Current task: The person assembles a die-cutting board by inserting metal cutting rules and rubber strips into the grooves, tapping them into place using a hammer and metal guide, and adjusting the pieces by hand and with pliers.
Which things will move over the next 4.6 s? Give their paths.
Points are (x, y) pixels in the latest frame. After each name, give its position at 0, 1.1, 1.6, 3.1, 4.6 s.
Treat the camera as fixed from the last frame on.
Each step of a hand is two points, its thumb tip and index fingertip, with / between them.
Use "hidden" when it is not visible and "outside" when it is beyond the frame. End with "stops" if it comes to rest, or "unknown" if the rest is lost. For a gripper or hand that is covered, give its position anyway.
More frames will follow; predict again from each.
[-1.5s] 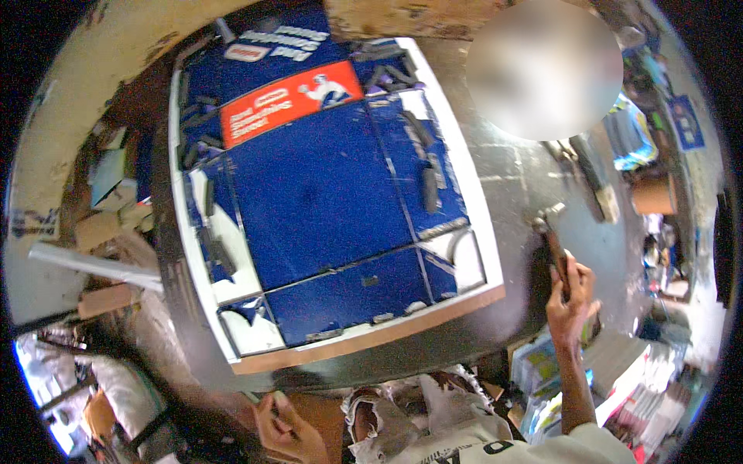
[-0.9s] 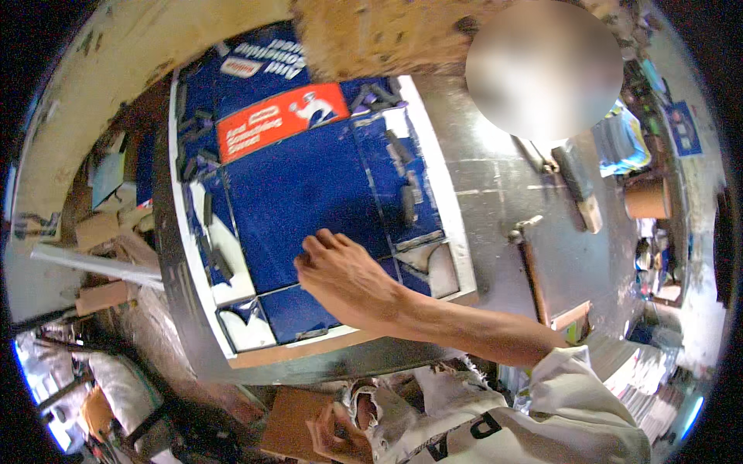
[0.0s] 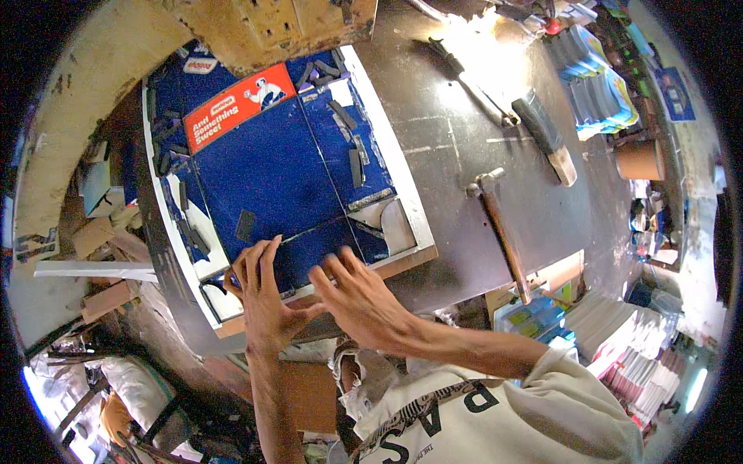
flat chisel with black wrapped handle: (543, 137) (543, 137) (543, 137) (336, 312) (505, 155)
pliers with red and black handles: (474, 84) (474, 84) (474, 84) (474, 84) (495, 198)
left hand: (325, 306)/(280, 242) (366, 343)/(338, 331) (387, 310)/(348, 290) (376, 308)/(297, 330) (352, 272)/(313, 193)
right hand: (332, 292)/(328, 277) (437, 271)/(437, 259) (524, 103)/(538, 88) (342, 369)/(345, 307) (534, 184)/(551, 144)

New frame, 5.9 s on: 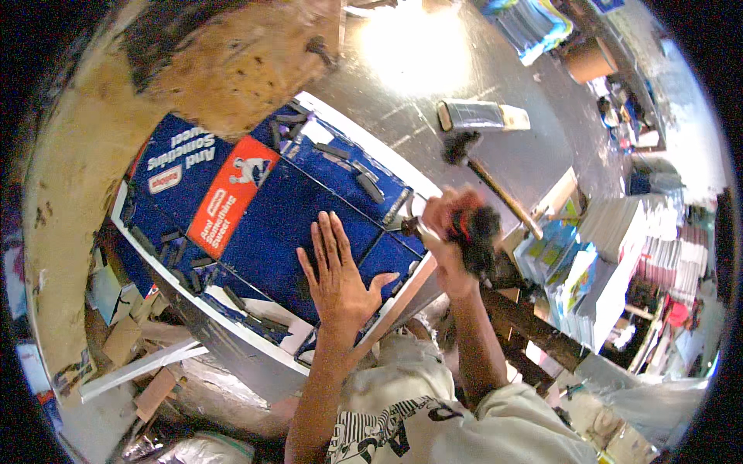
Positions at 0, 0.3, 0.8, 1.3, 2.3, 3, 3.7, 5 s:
die-cutting board with blue printed sheet: (279, 226) (279, 226) (279, 226) (279, 226) (279, 226) (278, 205) (241, 234) (248, 254)
pliers with red and black handles: (453, 226) (479, 221) (600, 217) (400, 161) (465, 77) stops
short dark cutting rule piece: (397, 220) (404, 219) (322, 265) (238, 314) stops
left hand: (392, 273)/(331, 217) (396, 268)/(334, 212) (401, 268)/(339, 216) (335, 273)/(315, 281) (419, 301)/(396, 311) (364, 323)/(376, 316) (356, 339)/(362, 333) (466, 415)/(471, 404)
right hand: (433, 203)/(437, 198) (486, 210)/(493, 198) (648, 264)/(644, 227) (427, 149)/(413, 126) (259, 350)/(250, 346) (387, 151)/(402, 117) (362, 259)/(278, 270) (384, 342)/(371, 335)

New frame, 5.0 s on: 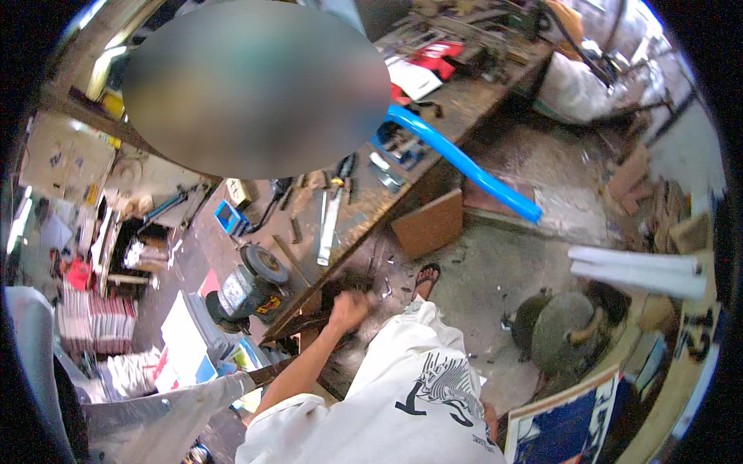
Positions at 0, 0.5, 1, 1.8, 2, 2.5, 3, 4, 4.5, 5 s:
long dark cutting rule strip: hidden (322, 211) (303, 190) (494, 453) (497, 450) (499, 455) (499, 454) (495, 413) (497, 292) (486, 203)
shiny steel ruler: (330, 226) (330, 226) (330, 226) (330, 226) (330, 226) (330, 226) (330, 226) (330, 226) (334, 220) (331, 191)
left hand: (364, 303)/(358, 310) (319, 231)/(310, 230) (308, 185)/(301, 177) (492, 436)/(494, 428) (495, 436)/(495, 428) (503, 438)/(501, 430) (503, 438)/(500, 430) (457, 411)/(448, 408) (344, 267)/(329, 259) (322, 239)/(302, 230)
right hand: (475, 404)/(482, 400) (478, 309)/(482, 306) (471, 310)/(479, 298) outside outside outside outside (533, 420)/(542, 412) (530, 276)/(535, 267) (538, 182)/(542, 178)

